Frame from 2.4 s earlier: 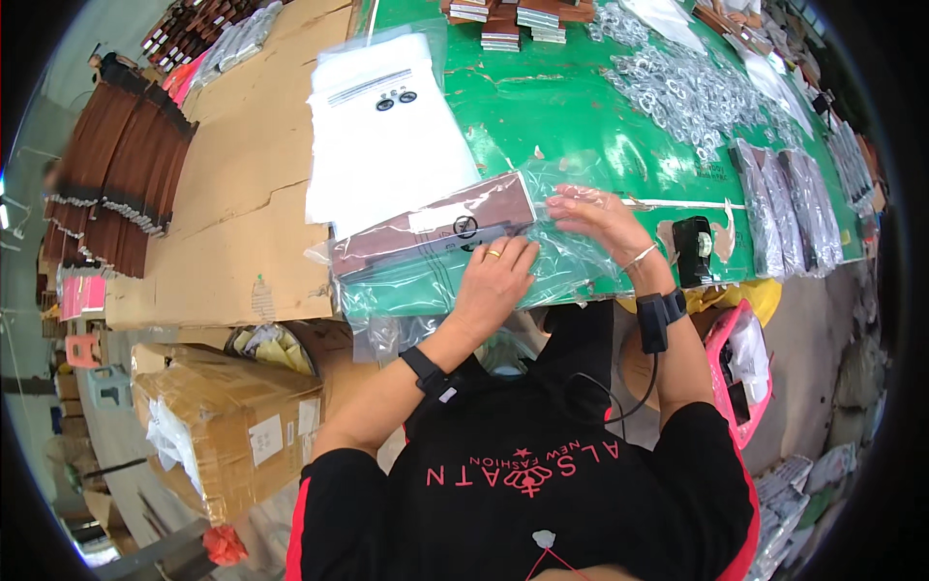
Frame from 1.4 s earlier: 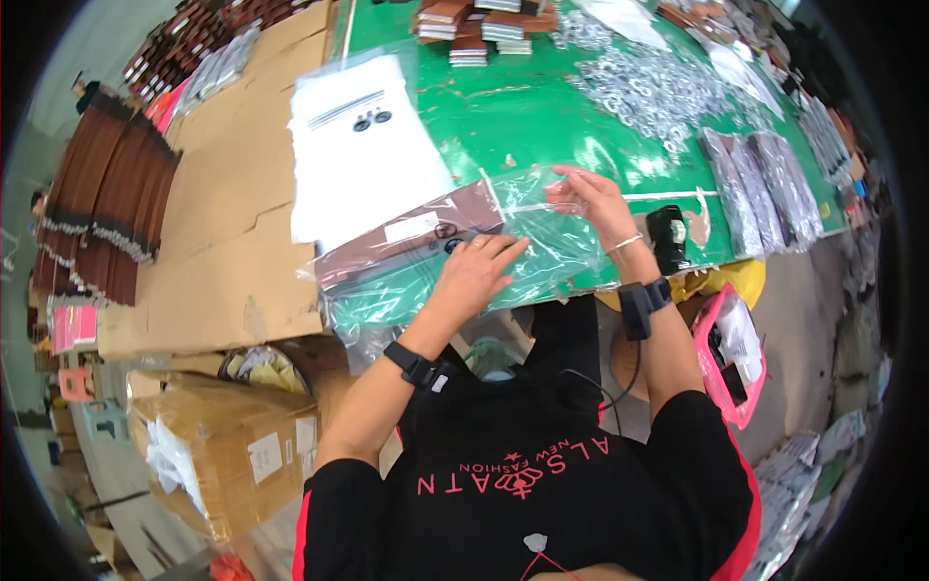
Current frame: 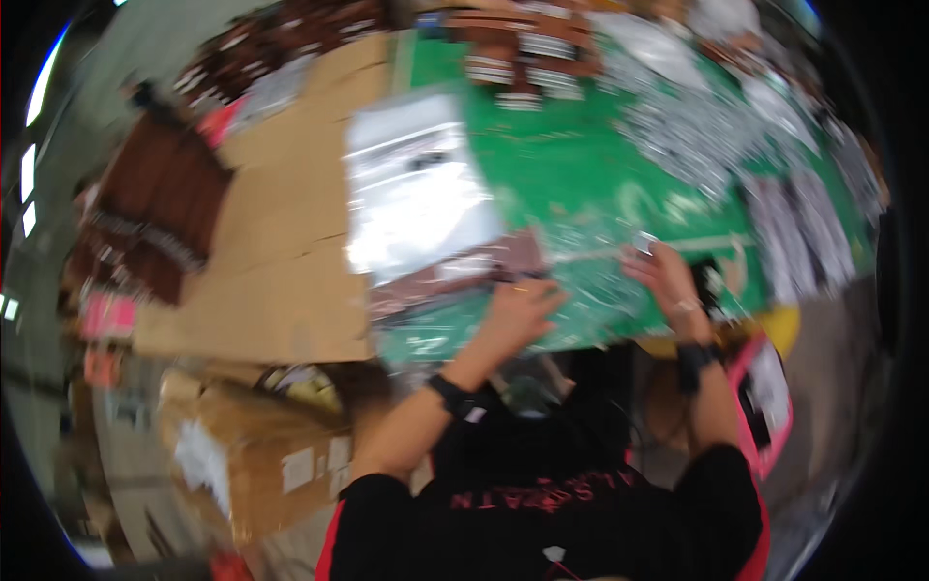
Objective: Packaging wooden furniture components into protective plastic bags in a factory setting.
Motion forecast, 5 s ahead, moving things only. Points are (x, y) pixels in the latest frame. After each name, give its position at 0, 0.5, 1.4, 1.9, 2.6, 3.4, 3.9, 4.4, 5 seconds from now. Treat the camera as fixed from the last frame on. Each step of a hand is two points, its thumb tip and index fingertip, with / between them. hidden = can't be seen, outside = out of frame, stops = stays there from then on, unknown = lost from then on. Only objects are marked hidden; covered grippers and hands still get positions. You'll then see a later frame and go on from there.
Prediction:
clear plastic bag of brown wooden slats: (464, 280) (488, 281) (485, 288) (485, 287) (485, 285) (493, 284) (495, 278) (501, 268) (504, 267)
small bunch of metal washers: (643, 245) (631, 279) (585, 296) (519, 315) stops
left hand: (550, 330)/(568, 295) (564, 342)/(581, 302) (570, 350)/(573, 343) (559, 338)/(566, 325) (563, 332)/(573, 300) (569, 334)/(598, 297) (562, 315)/(576, 289) (571, 316)/(587, 288) (570, 307)/(578, 282)
right hand: (658, 246)/(644, 242) (612, 265)/(600, 269) (573, 287)/(572, 294) (625, 254)/(594, 260) (621, 272)/(603, 270) (658, 286)/(658, 283) (611, 191)/(619, 177) (627, 198)/(645, 194) (623, 211)/(627, 216)

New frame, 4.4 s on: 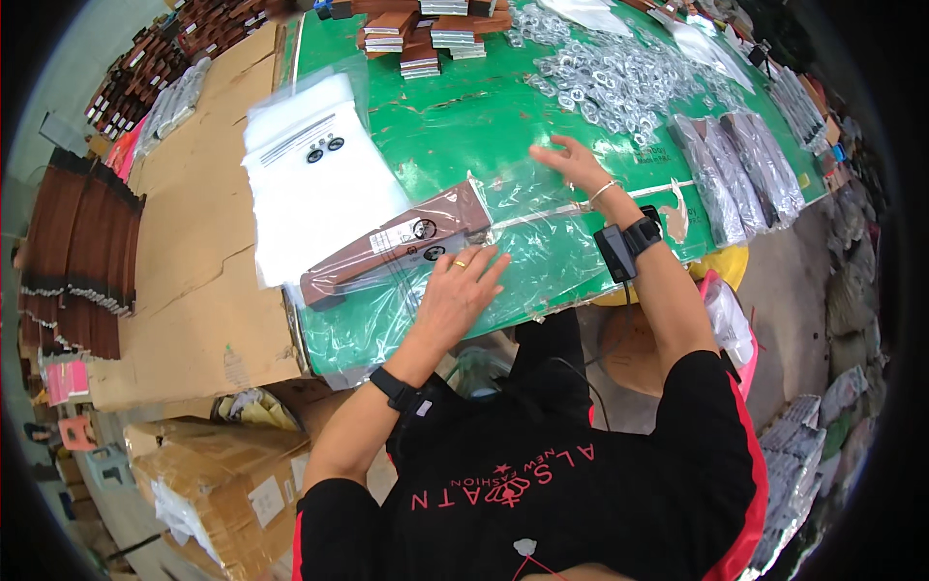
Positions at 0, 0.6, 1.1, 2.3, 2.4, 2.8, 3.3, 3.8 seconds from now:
left hand: (494, 286)/(505, 255) (491, 277)/(494, 249) (495, 274)/(497, 249) (425, 240)/(418, 192) (429, 240)/(421, 191) (424, 243)/(446, 190) (429, 243)/(449, 207) (421, 247)/(442, 225)
right hand: (535, 149)/(556, 140) (533, 163)/(539, 168) (454, 194)/(460, 189) (436, 230)/(438, 227) (436, 231)/(439, 228) (431, 242)/(428, 228) (527, 284)/(549, 232) (514, 341)/(515, 333)

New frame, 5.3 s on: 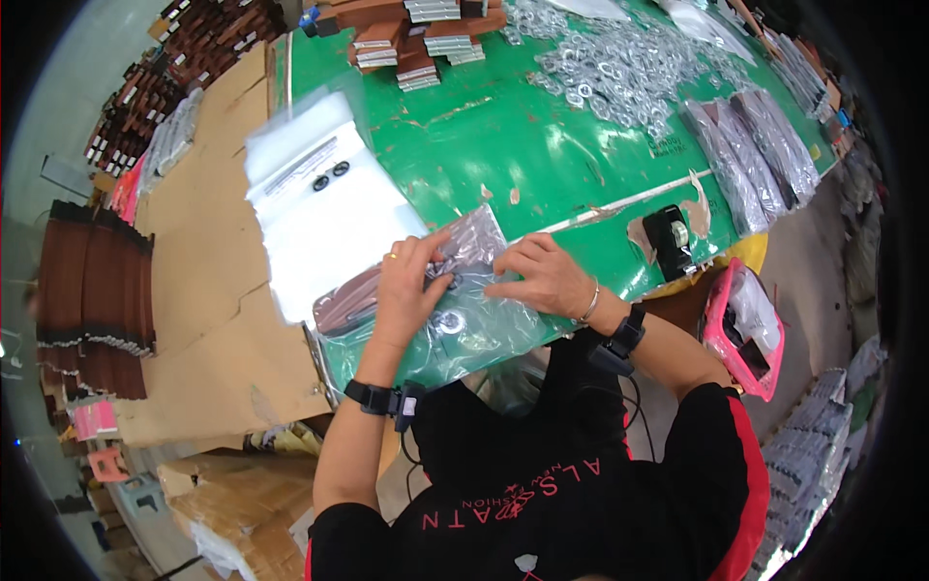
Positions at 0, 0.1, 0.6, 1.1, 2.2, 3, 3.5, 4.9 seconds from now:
clear plastic bag of brown wooden slats: (415, 279) (416, 279) (405, 281) (423, 287) (447, 292) stops
left hand: (446, 280)/(445, 239) (451, 284)/(449, 251) (450, 281)/(447, 264) (382, 387)/(366, 360) (320, 292)/(333, 300) (509, 276)/(489, 208) (495, 260)/(490, 256) (498, 276)/(489, 269)
right hand: (514, 288)/(491, 291) (508, 294)/(498, 291) (484, 258)/(461, 231) (509, 263)/(492, 240) (526, 266)/(515, 249) (514, 264)/(506, 250) (521, 223)/(521, 234) (510, 260)/(508, 248)

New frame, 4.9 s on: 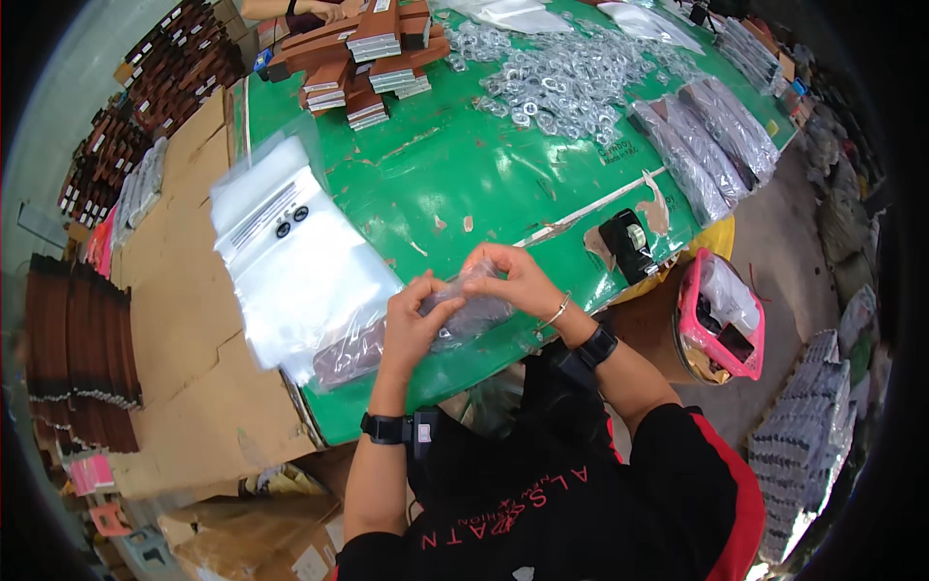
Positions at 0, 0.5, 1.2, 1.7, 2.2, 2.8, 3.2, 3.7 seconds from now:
clear plastic bag of brown wooden slats: (414, 328) (413, 328) (409, 327) (403, 325) (415, 315) (433, 312) (439, 313) (439, 317)
left hand: (459, 303)/(450, 297) (460, 301)/(450, 303) (446, 276)/(441, 281) (438, 269)/(429, 279) (459, 262)/(447, 260) (484, 290)/(473, 285) (482, 287)/(472, 284) (486, 290)/(478, 277)
right hand: (467, 286)/(465, 276) (469, 287)/(468, 268) (462, 285)/(469, 270) (454, 278)/(461, 267) (477, 280)/(481, 264) (495, 304)/(504, 286) (493, 291)/(500, 279) (500, 278)/(497, 264)

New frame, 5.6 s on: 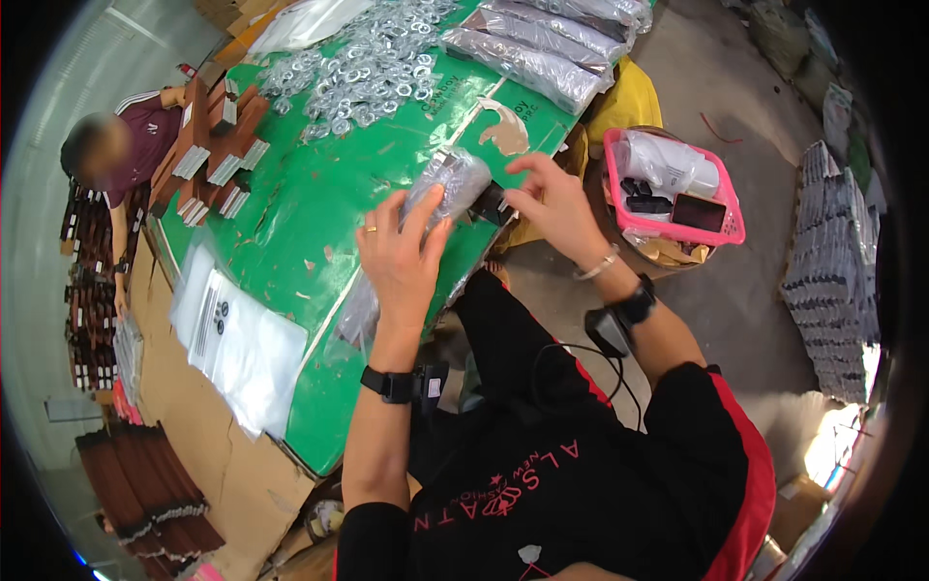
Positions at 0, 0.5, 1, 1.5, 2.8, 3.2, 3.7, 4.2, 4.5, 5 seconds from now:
clear plastic bag of brown wooden slats: (406, 244) (424, 251) (423, 253) (365, 339) (351, 309) (354, 314) (344, 323) (343, 317) (356, 323) (347, 315)
left hand: (442, 220)/(430, 189) (460, 242)/(456, 209) (447, 232)/(444, 202) (401, 302)/(411, 274) (382, 278)/(362, 262) (385, 274)/(361, 256) (354, 375)/(316, 366) (311, 380)/(308, 377) (315, 379)/(314, 377) (316, 367)/(316, 367)
right hand: (510, 200)/(514, 179) (516, 218)/(516, 215) (517, 248)/(522, 249) (402, 259)/(411, 260) (398, 255)/(415, 239) (406, 258)/(383, 212) (398, 270)/(347, 243) (404, 270)/(352, 258) (407, 283)/(353, 268) (368, 304)/(361, 284)

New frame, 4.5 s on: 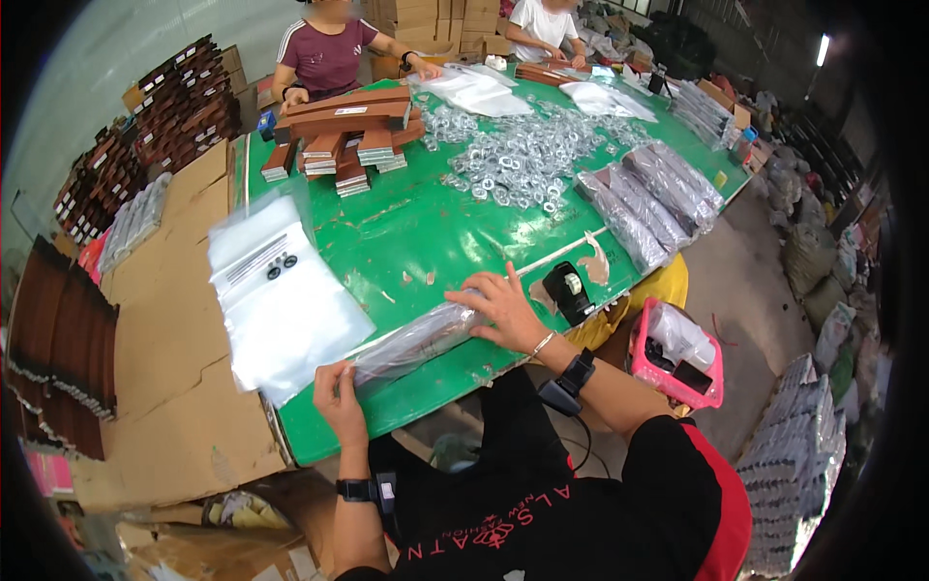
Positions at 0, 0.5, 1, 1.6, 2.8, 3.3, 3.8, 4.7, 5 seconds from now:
clear plastic bag of brown wooden slats: (421, 341) (423, 330) (425, 332) (425, 333) (428, 339) (426, 343) (429, 359) stops
left hand: (348, 370)/(349, 368) (360, 360)/(360, 359) (347, 353)/(352, 347) (339, 353)/(340, 341) (336, 375)/(302, 353) (353, 374)/(340, 356) (393, 422)/(385, 404) (397, 417)/(396, 405) (422, 423)/(406, 408)
right hand: (475, 334)/(450, 297) (447, 330)/(449, 312) (436, 315)/(437, 306) (402, 384)/(370, 350) (395, 393)/(361, 364) (405, 390)/(367, 362) (427, 391)/(398, 394) (440, 388)/(403, 402) (439, 391)/(403, 404)

